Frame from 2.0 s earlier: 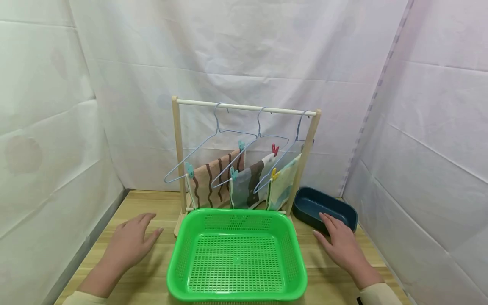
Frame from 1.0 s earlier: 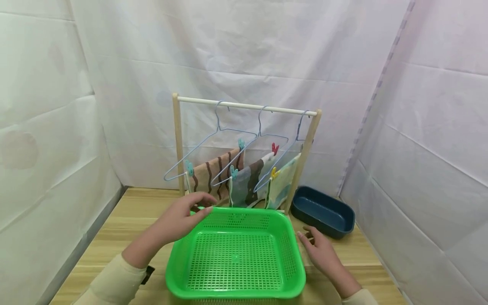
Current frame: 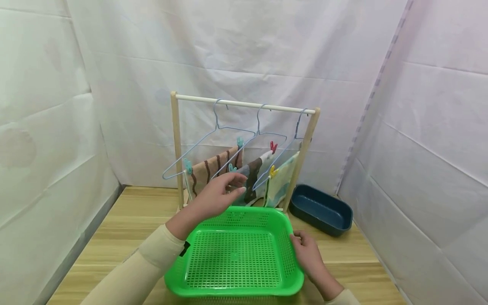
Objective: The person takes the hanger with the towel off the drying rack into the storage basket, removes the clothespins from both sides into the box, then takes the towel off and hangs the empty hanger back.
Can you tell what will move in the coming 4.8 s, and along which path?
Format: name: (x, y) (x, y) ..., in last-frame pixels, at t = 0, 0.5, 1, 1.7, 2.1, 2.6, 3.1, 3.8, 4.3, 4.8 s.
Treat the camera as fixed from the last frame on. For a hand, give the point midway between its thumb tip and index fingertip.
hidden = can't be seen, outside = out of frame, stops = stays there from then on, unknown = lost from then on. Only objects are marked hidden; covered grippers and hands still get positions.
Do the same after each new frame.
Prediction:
blue wire hanger: (295, 140) (295, 140) (295, 140) (295, 140) (296, 140) (295, 139) (294, 136) (289, 127) (286, 124) (277, 123)
pale yellow and teal towel: (281, 181) (281, 181) (281, 181) (281, 181) (280, 183) (280, 181) (280, 179) (276, 174) (273, 174) (266, 174)
yellow clothespin: (273, 171) (273, 171) (273, 171) (273, 171) (273, 171) (271, 168) (271, 166) (267, 160) (263, 158) (252, 159)
left hand: (246, 185) (258, 173) (268, 168) (268, 169) (267, 169) (266, 167) (266, 164) (260, 157) (254, 156) (240, 156)

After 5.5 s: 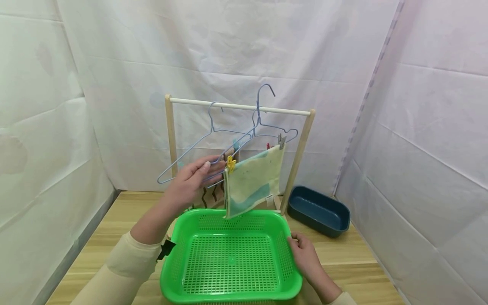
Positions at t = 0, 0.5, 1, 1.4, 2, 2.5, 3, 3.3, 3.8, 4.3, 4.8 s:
blue wire hanger: (259, 125) (252, 130) (254, 142) (252, 153) (247, 176) (245, 184) (245, 192) (245, 195) (244, 201) stops
pale yellow and teal towel: (253, 181) (247, 186) (248, 201) (245, 210) (239, 225) (236, 232) (237, 235) stops
gray clothespin: (281, 141) (279, 147) (285, 163) (284, 174) (279, 196) (277, 206) (278, 215) (277, 218) (275, 223) stops
yellow clothespin: (231, 163) (220, 168) (215, 178) (211, 187) (208, 205) (206, 214) (206, 222) (206, 224) (206, 229) stops
left hand: (216, 161) (201, 164) (194, 174) (189, 185) (188, 203) (186, 210) (187, 216) (187, 218) (188, 223) stops
right hand: (288, 238) (288, 238) (288, 239) (289, 238) (289, 239) (289, 238) (295, 234) (296, 237) (287, 229) (278, 229) (277, 231)

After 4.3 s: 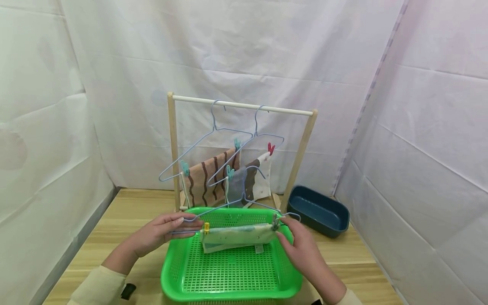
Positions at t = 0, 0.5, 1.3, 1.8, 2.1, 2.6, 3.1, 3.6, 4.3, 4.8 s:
right hand: (279, 228) (277, 230) (275, 228) (274, 229) (274, 226) (276, 226) (277, 225) (278, 224) (278, 223) (282, 218)

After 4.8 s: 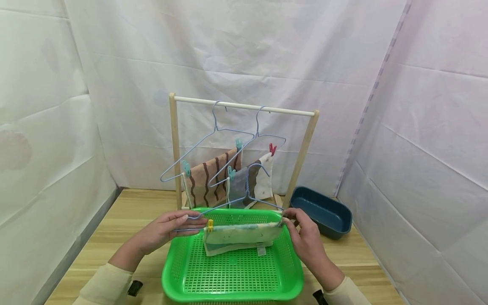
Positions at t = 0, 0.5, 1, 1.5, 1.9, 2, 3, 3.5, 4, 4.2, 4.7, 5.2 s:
gray clothespin: (283, 219) (284, 214) (284, 214) (291, 211) (303, 204) (306, 202) (310, 196) (306, 195) (304, 194) (303, 196) stops
right hand: (284, 220) (284, 217) (284, 218) (293, 212) (302, 205) (306, 202) (310, 194) (307, 194) (306, 197) (307, 200) stops

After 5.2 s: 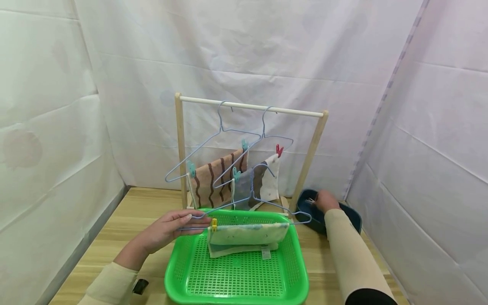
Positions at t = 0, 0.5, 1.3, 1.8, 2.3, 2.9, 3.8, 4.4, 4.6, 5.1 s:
pale yellow and teal towel: (246, 239) (246, 238) (246, 238) (246, 238) (246, 237) (247, 238) (244, 239) (235, 242) stops
right hand: (316, 206) (315, 207) (314, 208) (315, 209) (315, 202) (318, 187) (260, 216) (224, 224) (218, 224) (216, 225)

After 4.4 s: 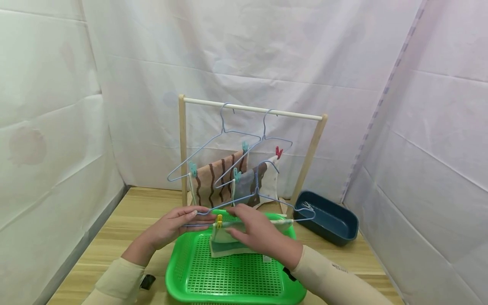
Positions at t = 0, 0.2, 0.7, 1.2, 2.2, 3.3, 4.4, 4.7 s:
yellow clothespin: (220, 220) (220, 220) (222, 219) (222, 219) (222, 220) (223, 219) (228, 209) (229, 210)

